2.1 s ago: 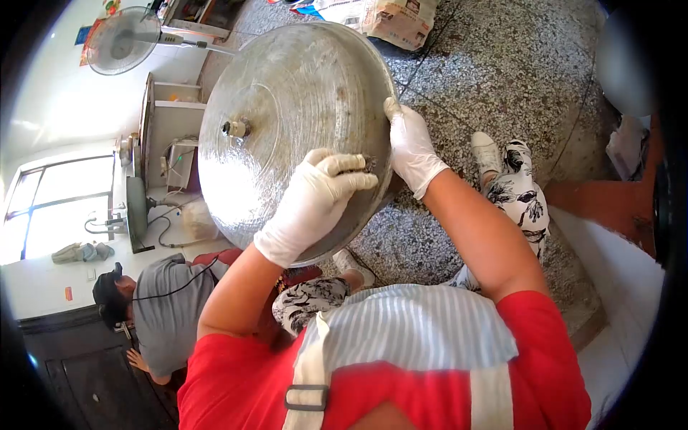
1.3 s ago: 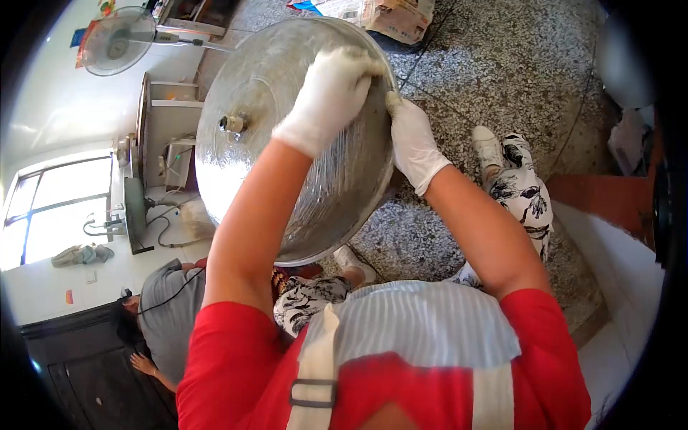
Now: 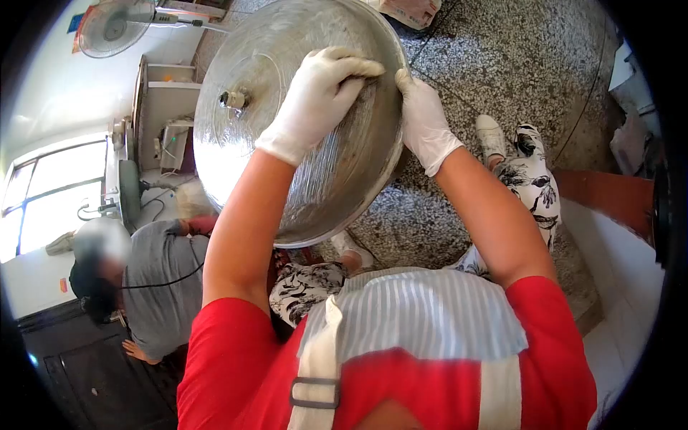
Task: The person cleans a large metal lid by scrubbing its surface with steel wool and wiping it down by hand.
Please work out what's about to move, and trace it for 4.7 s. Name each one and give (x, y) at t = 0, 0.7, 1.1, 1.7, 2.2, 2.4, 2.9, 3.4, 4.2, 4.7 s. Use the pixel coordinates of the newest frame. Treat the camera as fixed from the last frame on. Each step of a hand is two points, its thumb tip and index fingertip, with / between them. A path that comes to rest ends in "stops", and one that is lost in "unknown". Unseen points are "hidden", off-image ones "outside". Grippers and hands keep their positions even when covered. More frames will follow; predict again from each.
large round metal lid: (299, 120) (298, 131) (299, 128) (291, 121) (286, 132) stops
steel wool scrubber: (359, 75) (358, 109) (250, 186) (229, 153) (255, 156) (237, 165) stops
left hand: (354, 81)/(374, 71) (360, 124)/(375, 114) (254, 197)/(257, 184) (227, 153)/(229, 142) (258, 159)/(260, 148) (237, 167)/(235, 158) stops
right hand: (401, 67)/(378, 74) (401, 68)/(380, 77) (402, 71)/(382, 76) (403, 66)/(385, 72) (398, 67)/(385, 72) (402, 66)/(390, 71) (403, 67)/(391, 69) (401, 69)/(392, 70) (399, 68)/(393, 77) (397, 68)/(390, 79)

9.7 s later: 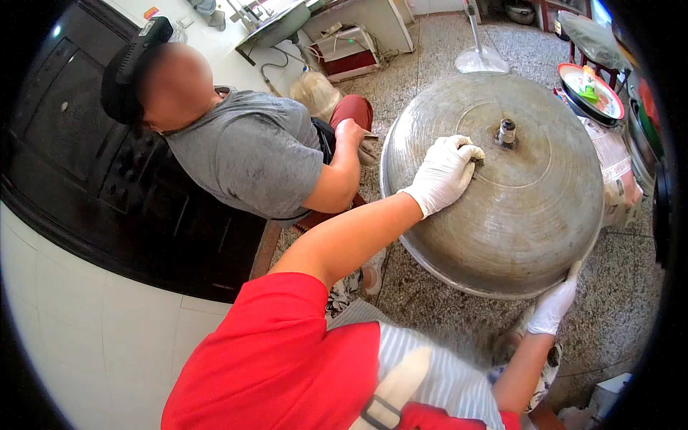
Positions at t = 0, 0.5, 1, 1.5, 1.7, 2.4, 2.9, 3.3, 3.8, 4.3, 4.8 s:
right hand: (581, 261)/(567, 250) (580, 261)/(566, 251) (580, 260)/(567, 250) (580, 261)/(567, 250) (580, 261)/(567, 250) (579, 260)/(567, 249) (579, 260)/(569, 247) (580, 259)/(569, 245) (587, 247)/(573, 234) stops

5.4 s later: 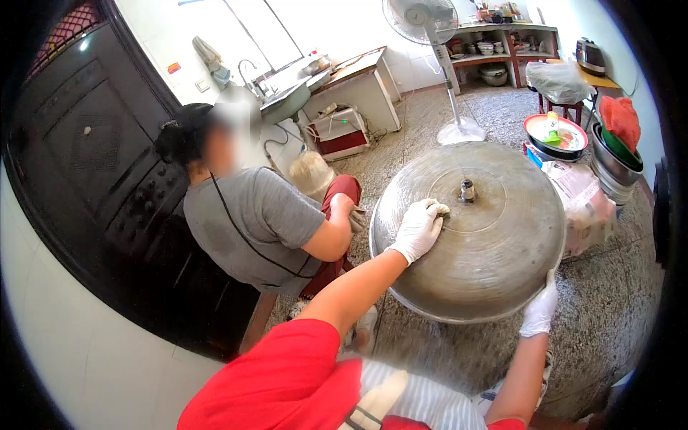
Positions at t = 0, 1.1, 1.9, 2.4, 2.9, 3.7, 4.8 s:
steel wool scrubber: (440, 216) (437, 217) (439, 216) (439, 215) (439, 215) (437, 226) (502, 258)
left hand: (440, 220)/(445, 212) (440, 222)/(446, 212) (440, 220)/(445, 211) (439, 220)/(444, 212) (439, 218)/(444, 212) (436, 228)/(443, 224) (496, 263)/(505, 258)

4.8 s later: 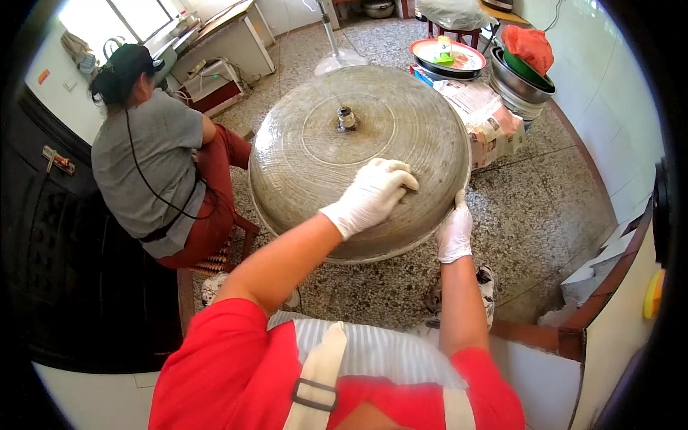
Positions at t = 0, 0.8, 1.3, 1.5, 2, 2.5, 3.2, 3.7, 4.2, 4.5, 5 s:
steel wool scrubber: (402, 183) (289, 149) (314, 163) (299, 159) (271, 166) (267, 178) (304, 197) (299, 123) (312, 109) (358, 183) (361, 160)
left hand: (396, 189)/(406, 182) (297, 151)/(303, 147) (314, 168)/(321, 162) (304, 162)/(311, 158) (278, 168)/(284, 163) (274, 179)/(279, 174) (308, 202)/(315, 199) (305, 127)/(309, 123) (315, 111)/(317, 110) (350, 184)/(355, 183) (363, 164)/(369, 165)

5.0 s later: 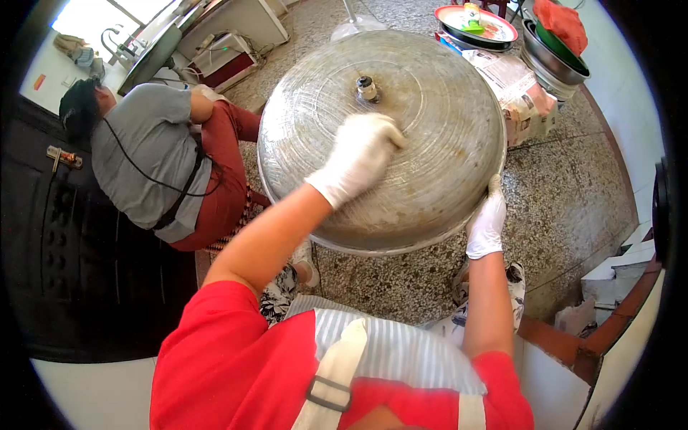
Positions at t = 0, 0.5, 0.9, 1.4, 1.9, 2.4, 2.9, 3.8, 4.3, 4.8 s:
steel wool scrubber: (389, 138) (288, 123) (477, 149) (460, 151) (328, 188) (324, 190) (366, 158) (270, 101) (326, 60) (385, 38)
left hand: (391, 143)/(398, 144) (298, 128)/(303, 124) (473, 158)/(478, 160) (455, 162)/(460, 163) (322, 177)/(337, 167) (303, 177)/(321, 162) (230, 160)/(243, 147) (260, 166)/(270, 156) (267, 164)/(277, 155) (262, 161)/(276, 158)
right hand: (499, 173)/(483, 164) (497, 174)/(480, 165) (497, 178)/(479, 168) (497, 178)/(478, 168) (499, 181)/(480, 174) (470, 184)/(481, 164) (377, 161)/(362, 133) (271, 108)/(267, 104) (319, 68)/(319, 61) (369, 42)/(374, 35)

